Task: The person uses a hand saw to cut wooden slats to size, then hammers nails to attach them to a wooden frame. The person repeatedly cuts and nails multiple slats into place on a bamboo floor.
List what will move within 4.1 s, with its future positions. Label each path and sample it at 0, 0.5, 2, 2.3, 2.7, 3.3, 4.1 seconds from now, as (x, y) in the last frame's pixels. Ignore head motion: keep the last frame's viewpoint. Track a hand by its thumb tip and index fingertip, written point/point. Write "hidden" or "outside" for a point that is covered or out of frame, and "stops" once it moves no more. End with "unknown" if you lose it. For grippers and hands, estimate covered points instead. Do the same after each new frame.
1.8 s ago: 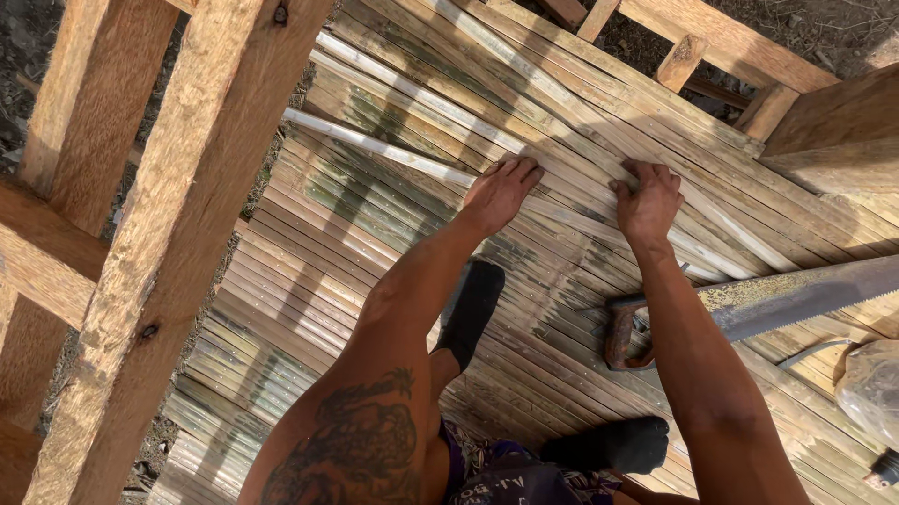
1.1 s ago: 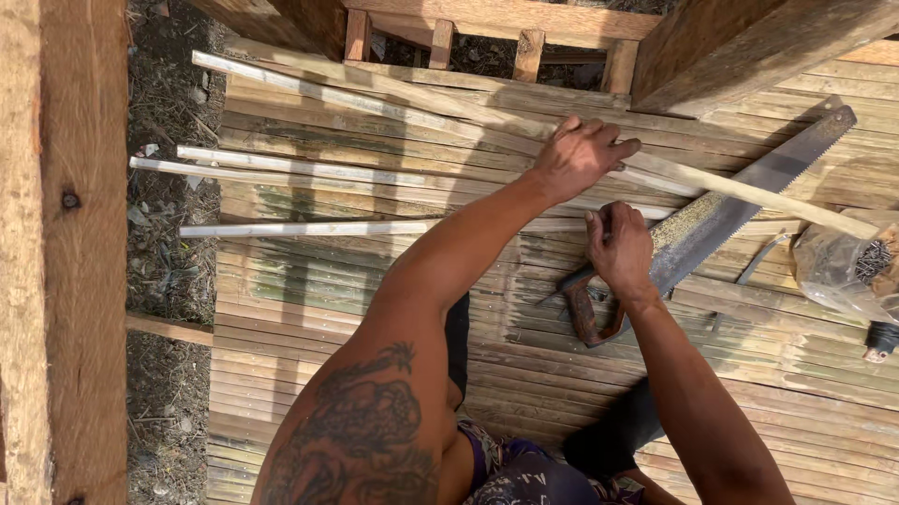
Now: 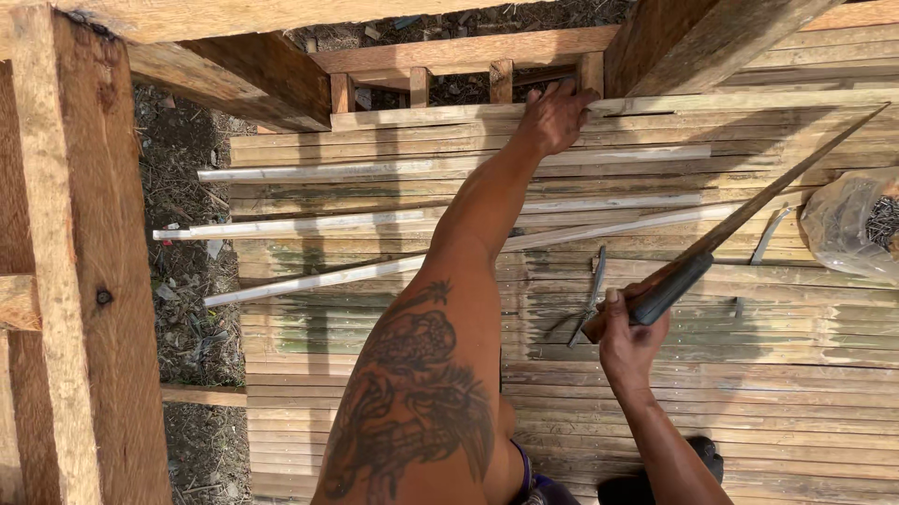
hand saw: (723, 234) (729, 304) (601, 191) (599, 224) (600, 198) (611, 153) (612, 146)
tan bamboo slat: (464, 114) (459, 108) (452, 119) (454, 114) (449, 128) (444, 112) (447, 118)
left hand: (582, 122)/(589, 96) (567, 124)/(576, 105) (585, 126)/(576, 120) (588, 115)/(576, 111) (591, 117)/(574, 116) (594, 116)/(575, 121) (573, 139)/(576, 125)
right hand: (626, 293)/(638, 294) (728, 465)/(747, 464) (596, 269)/(602, 267) (592, 302)/(598, 300) (599, 264)/(604, 250) (602, 236)/(601, 236) (611, 226)/(612, 223)

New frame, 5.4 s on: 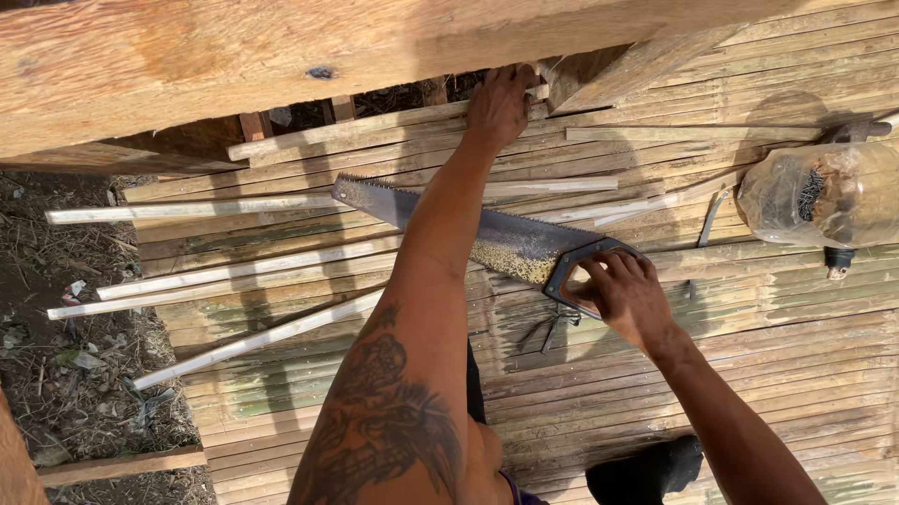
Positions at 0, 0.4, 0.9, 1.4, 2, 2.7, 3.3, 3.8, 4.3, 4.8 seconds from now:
claw hammer: (839, 252) (839, 252) (839, 252) (836, 130) (721, 160) (537, 214) (560, 140) (575, 126) (574, 119) (581, 120)
clear plastic container of nails: (819, 194) (819, 194) (819, 194) (802, 168) (560, 195) (408, 234) stops
tan bamboo slat: (386, 123) (367, 147) (396, 123) (385, 123) stops
left hand: (521, 102)/(524, 73) (488, 108)/(483, 105) (538, 149)/(548, 136) (758, 201)/(765, 200) (532, 235)/(526, 229) (429, 218)/(424, 213) (471, 128)/(477, 111) (529, 91)/(529, 67) (527, 95)/(526, 72) (514, 104)/(509, 82)
right hand: (594, 290)/(585, 264) (587, 253)/(592, 239) (725, 228)/(725, 226) (806, 216)/(836, 200) (697, 189)/(704, 187) (551, 246)/(562, 237) (561, 179)/(570, 180) (577, 168)/(586, 158) (577, 152)/(589, 138) (577, 157)/(590, 154)

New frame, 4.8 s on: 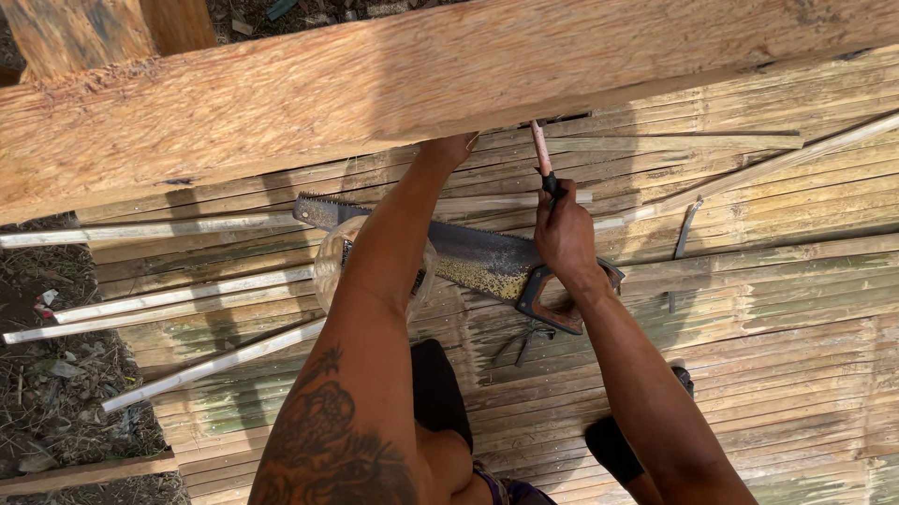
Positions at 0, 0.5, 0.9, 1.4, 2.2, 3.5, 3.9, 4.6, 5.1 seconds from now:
claw hammer: (542, 154) (534, 152) (526, 148) (540, 130) (480, 174) (460, 149) (477, 144) (465, 133) (442, 153)
tan bamboo slat: (342, 154) (342, 154) (342, 154) (342, 154) (342, 154) (342, 154) (341, 132) (354, 141) (349, 123)
left hand: (478, 124)/(472, 101) (473, 116)/(468, 97) (469, 114)/(465, 101) (431, 156)/(443, 157) (398, 261)/(399, 255) (427, 121)/(423, 112) (391, 131)/(372, 109) (394, 176)/(358, 115) (401, 246)/(399, 240)
right hand: (540, 187)/(552, 184) (534, 179)/(546, 175) (530, 174)/(542, 174) (538, 179)/(545, 180) (491, 202)/(501, 197) (471, 181)/(478, 180) (469, 176)/(475, 176) (462, 168)/(471, 166) (461, 178)/(475, 173)

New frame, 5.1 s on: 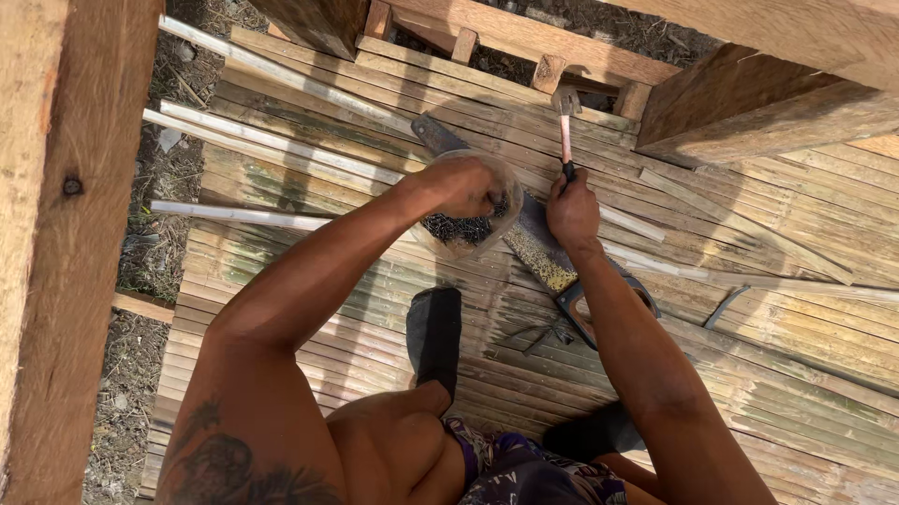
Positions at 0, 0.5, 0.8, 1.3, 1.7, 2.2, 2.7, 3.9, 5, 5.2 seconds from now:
claw hammer: (566, 140) (565, 139) (567, 134) (522, 69) (519, 54) (556, 46) (497, 67) (514, 103) (496, 114) (460, 76)
left hand: (488, 200)/(486, 195) (489, 193)/(495, 178) (457, 89)/(461, 74) (462, 70)/(462, 61) (456, 69)/(458, 63) (448, 84)/(414, 51) (448, 93)/(419, 47) (504, 184)/(500, 190) (403, 73)/(403, 67) (394, 56)/(390, 52)
right hand: (561, 174)/(572, 177) (560, 172)/(570, 178) (565, 165)/(573, 176) (532, 113)/(542, 113) (518, 94)/(528, 97) (542, 84)/(542, 95) (518, 98)/(527, 103) (526, 135)/(540, 135) (508, 150)/(519, 148) (482, 114)/(486, 107)

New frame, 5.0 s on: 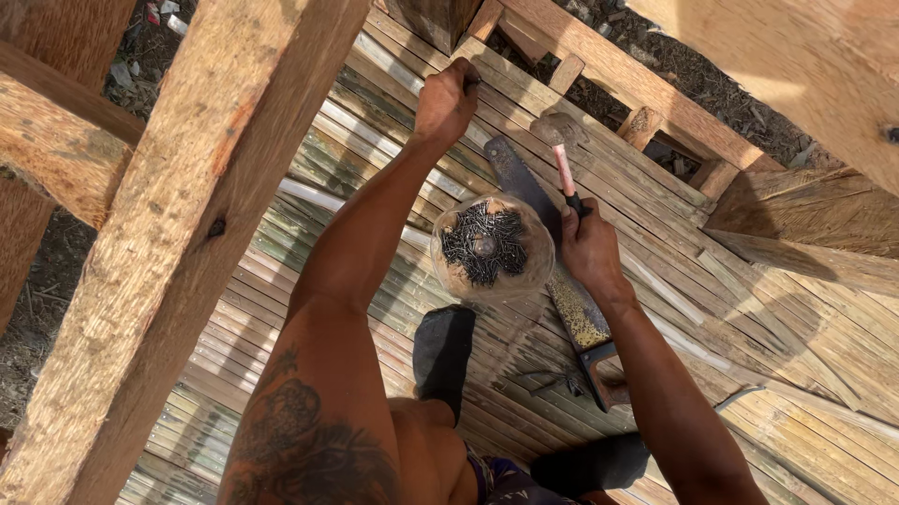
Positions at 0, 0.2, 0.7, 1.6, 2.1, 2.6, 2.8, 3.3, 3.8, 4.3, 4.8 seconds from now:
hand saw: (569, 295) (569, 295) (569, 295) (569, 295) (569, 295) (569, 295) (569, 295) (569, 295) (569, 295) (566, 308) (650, 322)
claw hammer: (565, 171) (543, 122) (514, 71) (507, 39) (532, 57) (549, 162) (612, 244) (581, 292) (559, 383) stops
pale bamboo slat: (449, 185) (449, 185) (449, 185) (449, 185) (449, 185) (449, 185) (449, 185) (449, 185) (398, 187) (388, 166) (432, 133)
left hand: (479, 91)/(481, 84) (475, 69)/(472, 62) (478, 58)/(474, 56) (425, 140)/(436, 105) (421, 139)/(438, 106) (474, 156)/(466, 144) (512, 210)/(501, 207) (473, 222)/(456, 215) (459, 204)/(461, 199) (439, 197)/(447, 179) (446, 158)/(469, 134)
right hand: (563, 210)/(574, 210) (551, 167)/(556, 160) (524, 124)/(531, 120) (524, 101)/(529, 101) (530, 98)/(533, 97) (573, 192)/(582, 183) (622, 268)/(638, 256) (620, 258)/(633, 242) (620, 247)/(648, 227) (545, 242)/(567, 224) (682, 257)/(678, 272)

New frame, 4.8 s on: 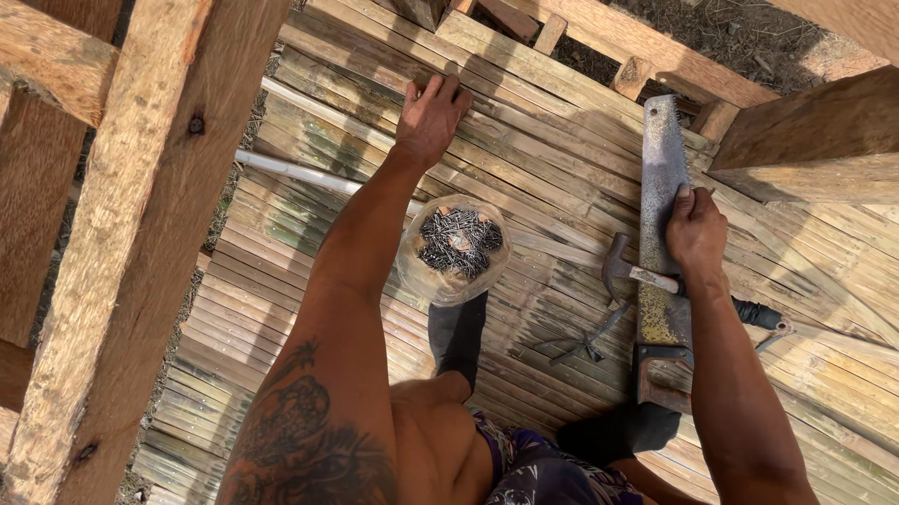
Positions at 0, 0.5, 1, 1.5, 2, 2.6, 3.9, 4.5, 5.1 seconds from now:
hand saw: (663, 252) (622, 271) (634, 277) (620, 307) (614, 297) (651, 341) (602, 258) (614, 243) (658, 194)
pale bamboo slat: (428, 91) (446, 102) hidden hidden hidden hidden hidden hidden hidden
pale bamboo slat: (372, 136) (390, 143) (426, 105) (506, 135) (605, 153) (620, 102) (625, 116) (621, 106) (621, 101)
left hand: (445, 118)/(464, 92) (455, 178)/(466, 160) (497, 131)/(520, 103) (557, 182)/(578, 157) (613, 169)/(638, 151) (686, 155)/(706, 137) (671, 159)/(664, 152) (679, 159)/(671, 148) (674, 159)/(664, 154)
right hand: (684, 177)/(684, 196) (616, 196)/(621, 209) (590, 228)/(607, 224) (631, 290)/(647, 298) (628, 347)/(667, 347) (687, 434)/(697, 445) (606, 330)/(607, 337) (629, 300)/(628, 298) (654, 265)/(649, 263)

